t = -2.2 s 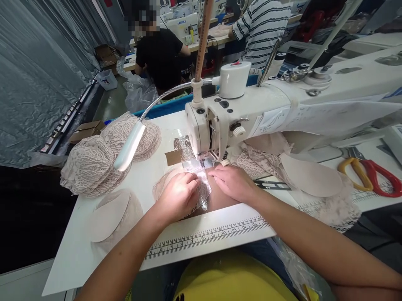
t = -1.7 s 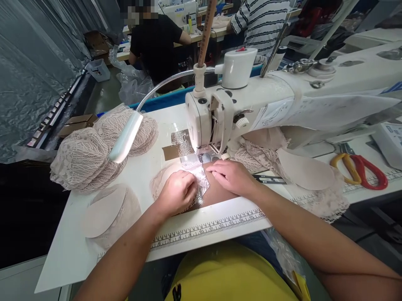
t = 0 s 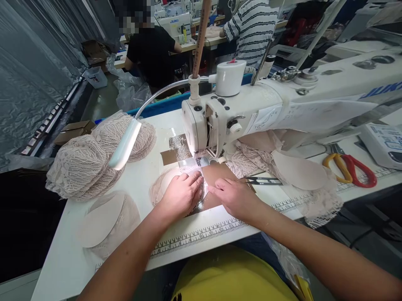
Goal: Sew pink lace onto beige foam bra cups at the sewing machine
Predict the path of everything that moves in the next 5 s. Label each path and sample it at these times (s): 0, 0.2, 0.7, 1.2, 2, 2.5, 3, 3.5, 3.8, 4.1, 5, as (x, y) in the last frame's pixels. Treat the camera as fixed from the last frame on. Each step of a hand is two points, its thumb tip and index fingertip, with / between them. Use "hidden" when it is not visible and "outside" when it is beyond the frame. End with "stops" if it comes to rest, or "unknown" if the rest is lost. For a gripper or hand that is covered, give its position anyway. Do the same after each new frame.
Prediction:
beige bra cup with pink lace: (178, 189) (179, 187) (178, 188) (179, 188) (177, 177) (174, 172) (170, 164) (168, 163) (187, 190) (188, 189) (185, 184)
left hand: (202, 189)/(205, 181) (203, 188)/(203, 181) (197, 186)/(205, 178) (193, 185)/(201, 183) (189, 181)/(199, 170) (191, 180)/(201, 174) (187, 172)/(199, 165) (188, 170)/(192, 163) (189, 177)/(190, 176) (194, 182)/(200, 175) (175, 168)/(172, 170)
right hand: (224, 193)/(210, 190) (223, 193)/(210, 191) (220, 191)/(209, 186) (221, 191)/(209, 187) (212, 181)/(208, 182) (211, 178)/(207, 179) (210, 174)/(200, 170) (210, 173)/(201, 171) (212, 169)/(206, 170) (211, 170)/(206, 170) (205, 185)/(203, 189)

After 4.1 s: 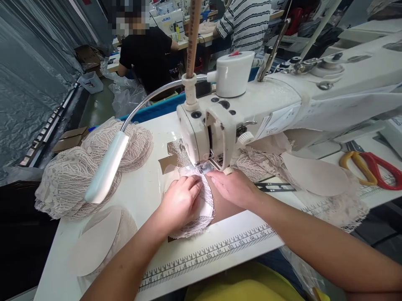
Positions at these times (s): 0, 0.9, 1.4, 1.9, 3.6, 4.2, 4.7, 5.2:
beige bra cup with pink lace: (190, 201) (186, 196) (184, 199) (186, 196) (181, 182) (181, 181) (179, 178) (177, 174)
left hand: (197, 194)/(203, 185) (174, 179)/(171, 180) (180, 185)/(180, 180) (186, 189)/(185, 184) (175, 178)/(173, 169) (172, 184)/(173, 170) (163, 193)/(150, 206) (197, 189)/(204, 184)
right hand: (215, 178)/(208, 177) (209, 197)/(207, 200) (208, 209)/(205, 208) (213, 188)/(206, 189) (213, 185)/(203, 184) (214, 186)/(203, 182) (214, 180)/(205, 177) (212, 187)/(203, 184)

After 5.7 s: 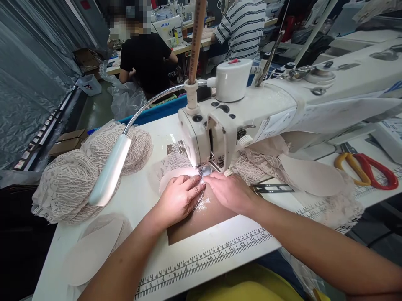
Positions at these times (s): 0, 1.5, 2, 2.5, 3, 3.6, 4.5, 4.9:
beige bra cup with pink lace: (175, 178) (176, 179) (175, 178) (176, 176) (173, 172) (164, 167) (157, 170) (157, 170)
beige bra cup with pink lace: (95, 251) (95, 251) (95, 251) (95, 251) (95, 251) (95, 251) (139, 261) (155, 264)
left hand: (199, 196)/(206, 185) (199, 189)/(200, 176) (198, 194)/(204, 187) (200, 193)/(205, 185) (197, 188)/(200, 177) (189, 179)/(189, 169) unknown

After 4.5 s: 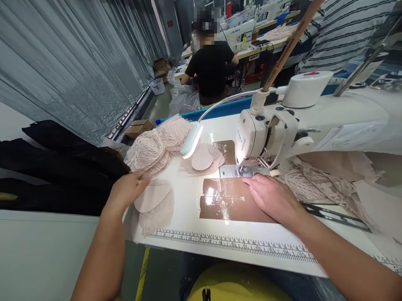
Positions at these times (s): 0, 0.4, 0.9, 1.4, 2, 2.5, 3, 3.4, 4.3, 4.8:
beige bra cup with pink lace: (182, 211) (192, 219) (228, 212) (236, 211) (236, 210) (232, 204) (223, 197) (220, 190) stops
right hand: (255, 186)/(243, 180) (254, 186)/(244, 181) (247, 198)/(249, 207) (247, 193)/(251, 199) (248, 188)/(246, 187) (248, 186)/(246, 184) (253, 185)/(248, 185) (256, 185)/(245, 184) (257, 183)/(247, 181) (254, 186)/(249, 189)

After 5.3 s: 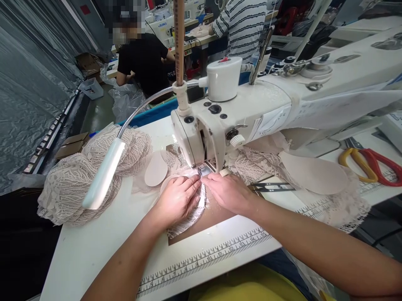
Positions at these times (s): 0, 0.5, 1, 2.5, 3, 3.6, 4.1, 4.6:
beige bra cup with pink lace: (183, 201) (183, 194) (181, 189) (180, 187) stops
left hand: (198, 197)/(203, 183) (195, 191)/(202, 181) (195, 188)/(200, 177) (196, 202)/(202, 184) (195, 202)/(200, 184) (195, 202)/(200, 187) (196, 205)/(203, 192) (196, 206)/(205, 195)
right hand: (212, 185)/(205, 185) (212, 183)/(204, 182) (212, 184)/(203, 182) (216, 187)/(204, 186) (214, 186)/(203, 182) (213, 186)/(202, 184) (215, 194)/(205, 196) unknown

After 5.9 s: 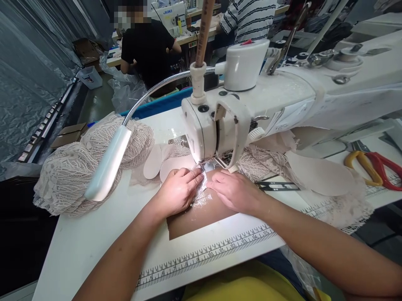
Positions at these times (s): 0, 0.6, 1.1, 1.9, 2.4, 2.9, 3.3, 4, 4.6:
beige bra cup with pink lace: (182, 176) (178, 169) (176, 167) (189, 191) (188, 187) (186, 183) (183, 181) (176, 177) (172, 173)
left hand: (195, 188)/(204, 176) (192, 182)/(202, 172) (194, 182)/(198, 168) (208, 200)/(207, 183) (203, 196)/(204, 178) (203, 192)/(204, 175) (204, 191)/(208, 180) (195, 183)/(200, 174) (192, 180)/(191, 167)
right hand: (220, 188)/(209, 188) (217, 181)/(206, 177) (217, 180)/(207, 177) (216, 182)/(207, 182) (218, 187)/(207, 185) (214, 189)/(219, 196) (213, 188)/(213, 191) (213, 188)/(210, 188) (210, 187)/(203, 180)

